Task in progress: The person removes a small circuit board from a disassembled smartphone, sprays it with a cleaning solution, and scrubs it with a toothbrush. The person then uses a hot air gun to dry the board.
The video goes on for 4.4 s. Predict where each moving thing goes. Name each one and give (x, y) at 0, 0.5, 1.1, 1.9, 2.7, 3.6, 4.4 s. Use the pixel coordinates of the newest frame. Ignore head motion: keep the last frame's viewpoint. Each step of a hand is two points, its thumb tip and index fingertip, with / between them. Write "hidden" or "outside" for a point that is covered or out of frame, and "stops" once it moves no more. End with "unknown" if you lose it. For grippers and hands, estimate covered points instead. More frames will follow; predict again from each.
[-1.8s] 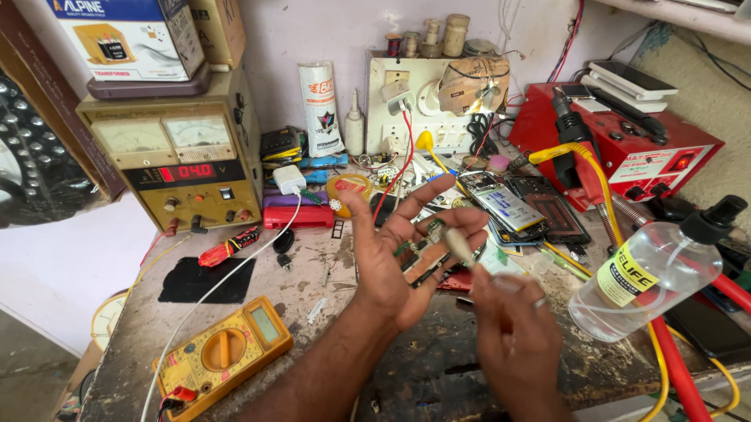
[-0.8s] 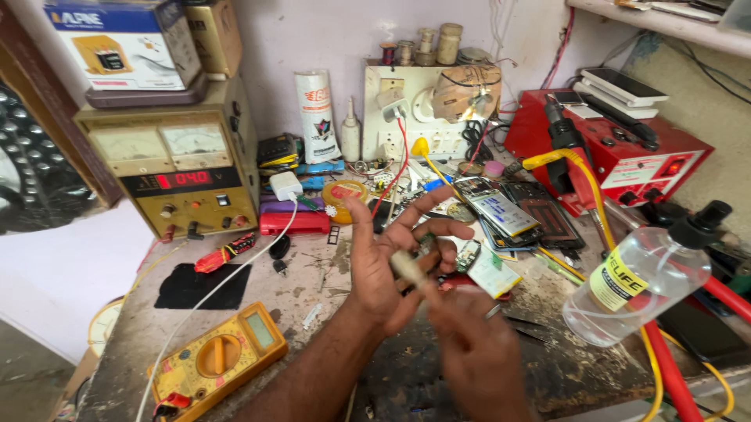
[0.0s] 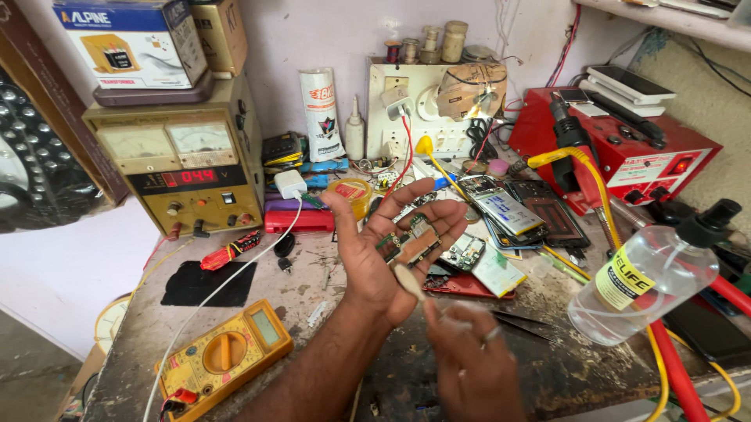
small phone circuit board: (410, 244) (427, 254) (439, 247) (428, 248) (433, 247) (423, 246) (417, 242)
white and orange toothbrush: (431, 307) (462, 266) (502, 242) (464, 271) (453, 273) (471, 274) (452, 277)
left hand: (322, 199)/(432, 185) (361, 199)/(451, 194) (400, 198)/(466, 210) (353, 201)/(468, 200) (363, 206)/(465, 192) (344, 201)/(447, 184) (352, 200)/(431, 185)
right hand: (443, 312)/(440, 298) (453, 295)/(460, 265) (470, 253)/(478, 239) (462, 277)/(464, 268) (459, 281)/(470, 272) (461, 302)/(466, 299) (452, 290)/(459, 288)

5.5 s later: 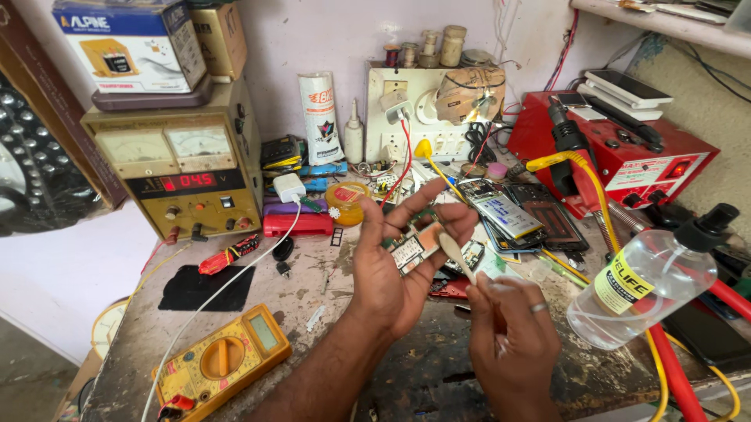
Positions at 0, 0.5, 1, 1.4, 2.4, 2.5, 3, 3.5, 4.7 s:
small phone circuit board: (415, 243) (425, 254) (429, 254) (431, 259) (416, 251) stops
white and orange toothbrush: (473, 279) (467, 262) (442, 282) (473, 266) (464, 282) (466, 282) (452, 311) (454, 300) (435, 308)
left hand: (364, 201)/(441, 188) (380, 205)/(430, 188) (363, 210)/(448, 194) (365, 214)/(450, 193) (360, 200)/(449, 191) (359, 204)/(444, 190) (353, 202)/(433, 183) (358, 203)/(431, 203) (328, 209)/(443, 194)
right hand: (474, 290)/(484, 280) (469, 278)/(474, 269) (449, 283)/(454, 278) (459, 285)/(464, 279) (462, 294)/(468, 287) (460, 299)/(468, 296) (452, 310)/(461, 300) (448, 308)/(458, 300) (443, 308)/(451, 301)

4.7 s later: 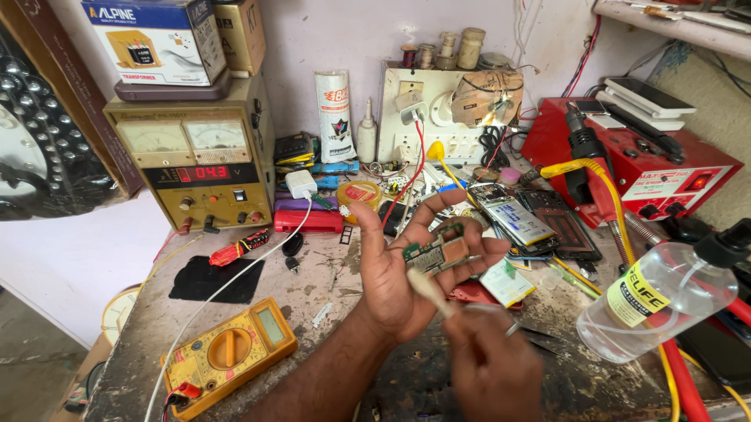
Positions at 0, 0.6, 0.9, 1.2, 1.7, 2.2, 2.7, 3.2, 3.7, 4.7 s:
white and orange toothbrush: (449, 312) (439, 301) (450, 324) (459, 305) (459, 296) (459, 289) (484, 273) (475, 277) (459, 289) (446, 313)
left hand: (348, 208)/(463, 199) (347, 217)/(457, 197) (348, 215)/(456, 194) (363, 211)/(456, 187) (365, 215)/(447, 186) (364, 212)/(440, 184) (364, 214)/(445, 184) (381, 216)/(452, 195) (387, 215)/(460, 197) (408, 210)/(452, 204)
right hand: (458, 312)/(466, 305) (445, 318)/(452, 307) (450, 329)/(458, 319) (457, 308)/(468, 302) (460, 305)/(468, 298) (456, 302)/(465, 298) (466, 293)/(469, 289) (469, 295)/(474, 293) (469, 292)/(475, 292) (465, 306)/(472, 302)

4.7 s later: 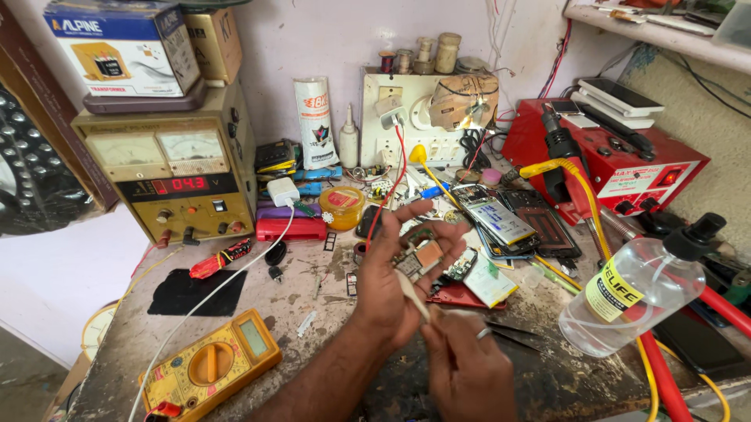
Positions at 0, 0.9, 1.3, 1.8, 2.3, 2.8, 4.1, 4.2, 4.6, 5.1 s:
small phone circuit board: (419, 254) (436, 261) (448, 247) (442, 246) (449, 257) (460, 255) (435, 266) (436, 268) (428, 262) (433, 266)
white and orange toothbrush: (427, 316) (496, 284) (505, 274) (501, 282) (502, 283) (500, 272) (437, 317) (482, 284) (449, 319) (456, 309)
left hand: (384, 215)/(429, 207) (428, 239)/(437, 208) (443, 237)/(460, 218) (460, 250)/(473, 229) (466, 260)/(479, 240) (470, 260)/(487, 245) (371, 222)/(465, 238) (371, 221)/(464, 239) (372, 217)/(450, 231) (393, 219)/(454, 236)
right hand: (446, 308)/(452, 304) (479, 287)/(472, 280) (498, 280)/(493, 264) (504, 292)/(508, 284) (503, 290)/(510, 286) (506, 283)/(511, 276) (461, 316)/(461, 309) (470, 311)/(472, 303) (469, 312)/(474, 312) (462, 307)/(465, 301)

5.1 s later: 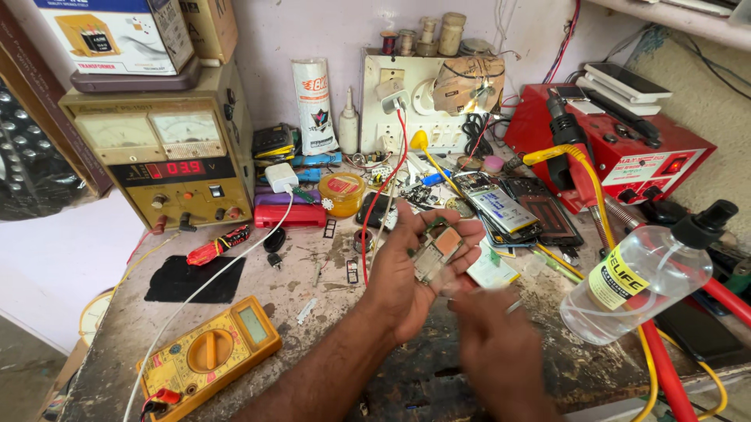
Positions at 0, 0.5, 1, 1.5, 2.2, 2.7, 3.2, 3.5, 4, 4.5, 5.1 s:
small phone circuit board: (435, 250) (439, 256) (465, 251) (434, 254) (443, 251) (436, 248) (438, 250) (432, 255) (427, 249) (415, 241) (409, 234)
white and orange toothbrush: (458, 293) (467, 281) (531, 264) (468, 276) (485, 264) (469, 277) (469, 276) (465, 264) (442, 316) (432, 318) (424, 292)
left hand: (394, 200)/(457, 219) (389, 203)/(459, 227) (437, 215)/(460, 233) (382, 207)/(462, 214) (401, 212)/(460, 202) (402, 207)/(459, 196) (395, 208)/(467, 202) (373, 206)/(471, 204) (342, 203)/(464, 196) (331, 203)/(442, 192) (323, 199)/(435, 183)
right hand: (463, 292)/(467, 286) (464, 294)/(469, 289) (486, 263)/(482, 258) (473, 288)/(483, 288) (475, 284)/(480, 286) (470, 281)/(476, 283) (467, 280)/(471, 280) (456, 285)/(465, 292) (442, 321)/(451, 319) (435, 325)/(438, 305) (432, 313)/(437, 284)

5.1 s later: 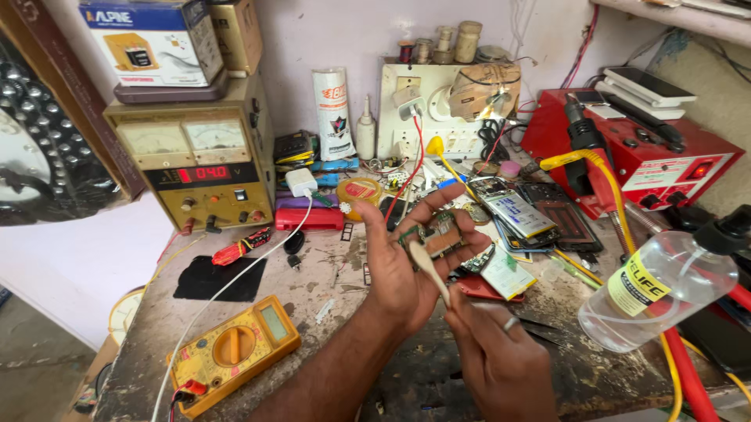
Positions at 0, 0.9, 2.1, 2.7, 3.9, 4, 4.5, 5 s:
small phone circuit board: (433, 238) (453, 246) (453, 248) (452, 247) (469, 264) (471, 266) stops
white and orange toothbrush: (447, 294) (493, 258) (507, 281) (478, 287) (529, 265) stops
clear spray bottle with yellow label: (656, 286) (656, 286) (656, 286) (656, 286) (656, 286) (656, 286) (655, 286) (524, 173)
left hand: (351, 203)/(458, 188) (417, 206)/(466, 193) (431, 213)/(467, 208) (432, 212)/(470, 210) (479, 262)/(481, 252) (481, 265)/(483, 254) (476, 263)/(481, 253) (473, 269)/(475, 258)
right hand: (454, 316)/(460, 287) (491, 277)/(499, 267) (500, 309)/(505, 298) (481, 297)/(488, 295) (585, 313)/(679, 316) (594, 313)/outside (601, 315)/(711, 277) (499, 212)/(561, 146)

